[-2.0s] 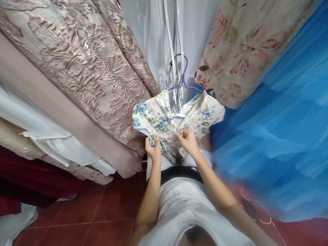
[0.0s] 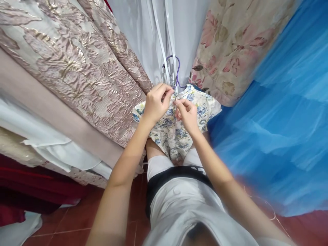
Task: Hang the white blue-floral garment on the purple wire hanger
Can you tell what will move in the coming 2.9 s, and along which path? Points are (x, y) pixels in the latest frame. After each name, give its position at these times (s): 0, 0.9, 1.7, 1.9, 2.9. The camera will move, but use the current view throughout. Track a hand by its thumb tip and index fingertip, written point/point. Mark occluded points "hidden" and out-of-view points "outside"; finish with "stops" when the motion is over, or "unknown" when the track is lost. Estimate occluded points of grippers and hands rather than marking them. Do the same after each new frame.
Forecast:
white blue-floral garment: (175, 128) (172, 126) (196, 155) (186, 154) (195, 142)
left hand: (173, 90)/(172, 95) (134, 85)/(135, 91) (188, 135)/(189, 140) (183, 133)/(182, 139) (159, 149)/(155, 146)
right hand: (175, 101)/(175, 108) (174, 128)/(177, 130) (184, 167)/(187, 170) (183, 157)/(184, 151) (227, 118)/(225, 112)

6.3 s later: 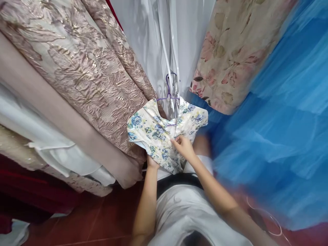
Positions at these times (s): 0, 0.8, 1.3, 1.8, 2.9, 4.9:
white blue-floral garment: (167, 138) (169, 137) (170, 131) (171, 135) (183, 148) (176, 135)
right hand: (172, 141)/(176, 144) (174, 140)/(177, 145) (168, 106)/(170, 114) (168, 109)/(171, 116) (176, 150)/(177, 154) (185, 107)/(187, 110)

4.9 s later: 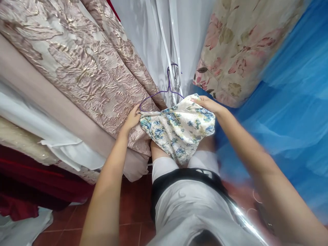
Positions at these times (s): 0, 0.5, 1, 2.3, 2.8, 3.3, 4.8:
purple wire hanger: (169, 96) (168, 96) (170, 97) hidden hidden (179, 96) (182, 95)
left hand: (141, 115)/(142, 104) (134, 110)/(141, 110) (149, 103)/(154, 98) unknown

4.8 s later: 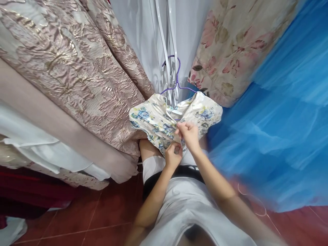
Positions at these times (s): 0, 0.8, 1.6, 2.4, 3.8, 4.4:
white blue-floral garment: (174, 124) (177, 125) (180, 127) (191, 149) (183, 132) (173, 128)
left hand: (180, 147)/(180, 148) (165, 114)/(163, 105) (130, 111)/(130, 112) (187, 133)/(189, 134) (148, 131)/(150, 131) (125, 110)/(127, 98)
right hand: (176, 122)/(177, 131) (178, 98)/(176, 106) (176, 137)/(180, 140) (185, 163)/(187, 166) (188, 88)/(197, 94) (184, 93)/(195, 100)

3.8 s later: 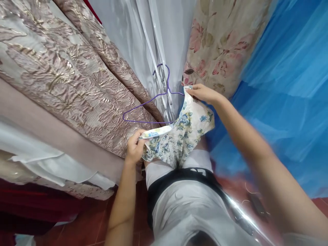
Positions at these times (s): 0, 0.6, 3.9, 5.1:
white blue-floral garment: (180, 135) (171, 132) (159, 137) (163, 129)
purple wire hanger: (167, 102) (164, 100) (159, 100) (158, 97)
left hand: (145, 137)/(148, 137) (123, 118)/(124, 107) (130, 151)/(134, 138) (168, 145)/(165, 141)
right hand: (181, 92)/(190, 97) (178, 97)/(189, 103) (170, 141)/(173, 145) (164, 139)/(169, 145)

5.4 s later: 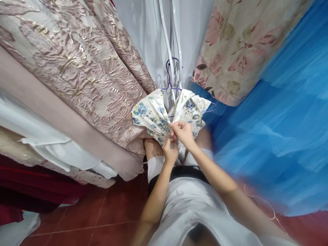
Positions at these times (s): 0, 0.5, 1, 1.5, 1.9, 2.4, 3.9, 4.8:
white blue-floral garment: (170, 123) (170, 123) (173, 127) (171, 128) (171, 127) (173, 128) (212, 149) (181, 123)
left hand: (176, 140)/(176, 143) (182, 146)/(181, 149) (166, 96)/(165, 95) (170, 94)/(167, 96) (170, 93)/(169, 97) (164, 87)/(161, 90) (190, 154)/(186, 156) (138, 124)/(140, 120)
right hand: (169, 122)/(172, 130) (168, 91)/(170, 102) (170, 96)/(173, 104) (168, 96)/(170, 101) (170, 95)/(172, 100) (165, 103)/(168, 108) (223, 141)/(224, 138) (188, 96)/(191, 96)

